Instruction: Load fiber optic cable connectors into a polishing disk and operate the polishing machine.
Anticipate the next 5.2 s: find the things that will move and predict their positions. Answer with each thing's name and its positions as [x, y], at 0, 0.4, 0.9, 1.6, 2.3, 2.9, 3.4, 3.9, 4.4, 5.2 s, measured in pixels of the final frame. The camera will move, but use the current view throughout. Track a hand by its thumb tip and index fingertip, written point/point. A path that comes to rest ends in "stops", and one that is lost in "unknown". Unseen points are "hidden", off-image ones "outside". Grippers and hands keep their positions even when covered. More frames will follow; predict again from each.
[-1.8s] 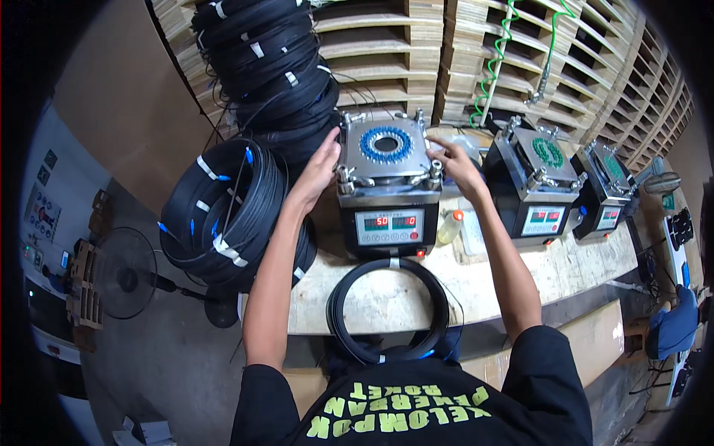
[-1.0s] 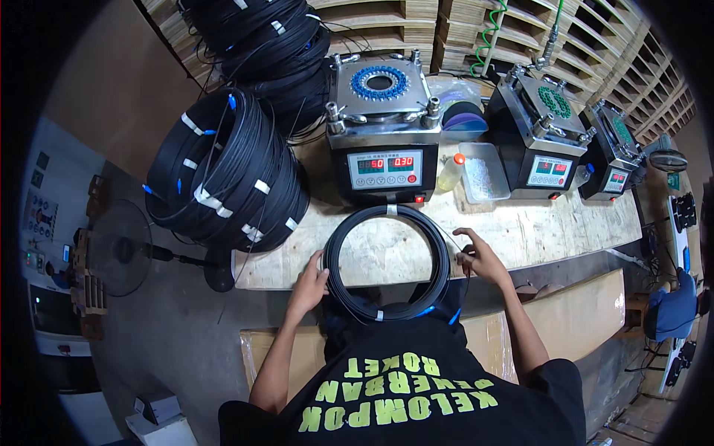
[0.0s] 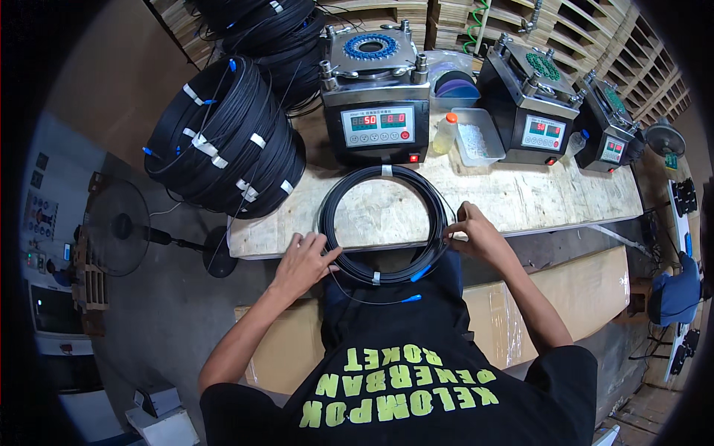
coiled black fiber optic cable with blue connectors: [383, 225] [382, 224] [383, 217] [380, 207] [383, 199] [383, 191] [389, 191] [410, 191] [406, 197] [395, 200]
left hand: [336, 267]/[338, 249] [374, 248]/[364, 244] [367, 177]/[362, 190] [396, 144]/[398, 137] [396, 140]/[408, 143] [397, 147]/[399, 132] [390, 150]/[389, 142] [387, 148]/[391, 150] [388, 159]/[394, 158] [395, 160]/[402, 156]
right hand: [459, 244]/[453, 236] [441, 225]/[418, 212] [429, 135]/[404, 130] [398, 167]/[387, 176] [395, 172]/[389, 172] [401, 149]/[393, 126] [397, 153]/[388, 132] [480, 155]/[474, 145] [473, 148]/[472, 143] [473, 127]/[471, 120]

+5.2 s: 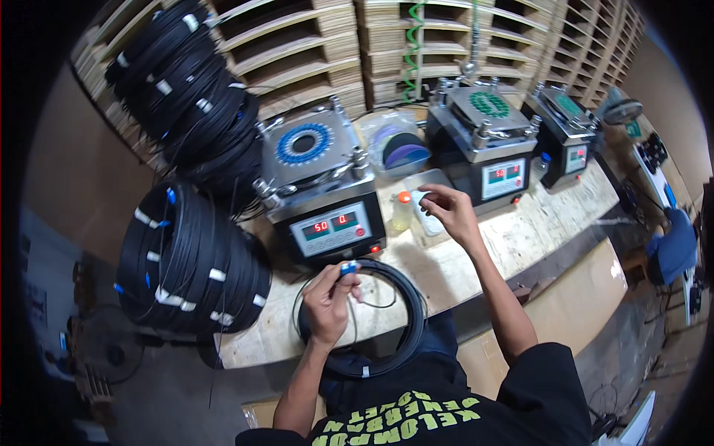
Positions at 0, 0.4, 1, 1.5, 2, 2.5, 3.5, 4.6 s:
coiled black fiber optic cable with blue connectors: [361, 318] [348, 323] [346, 322] [345, 323] [353, 321] [366, 318] [352, 324] [347, 325]
right hand: [427, 201]/[423, 193] [380, 261]/[376, 251] [380, 263]/[374, 255] [381, 267]/[373, 258] [391, 250]/[383, 234] [436, 216]/[434, 209] [424, 197]/[413, 193] [370, 260]/[364, 254]

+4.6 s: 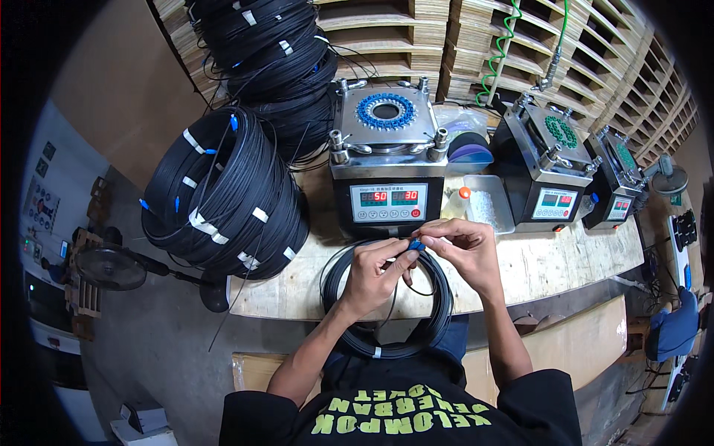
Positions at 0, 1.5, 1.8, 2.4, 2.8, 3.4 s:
left hand: [421, 255]/[420, 254] [417, 276]/[422, 270] [397, 285]/[409, 282] [395, 331]/[400, 325] [392, 355]/[403, 347] [388, 353]/[401, 351]
right hand: [430, 241]/[426, 233] [403, 322]/[416, 307] [406, 318]/[412, 318] [420, 323]/[422, 316] [421, 331]/[418, 314] [426, 330]/[426, 322]

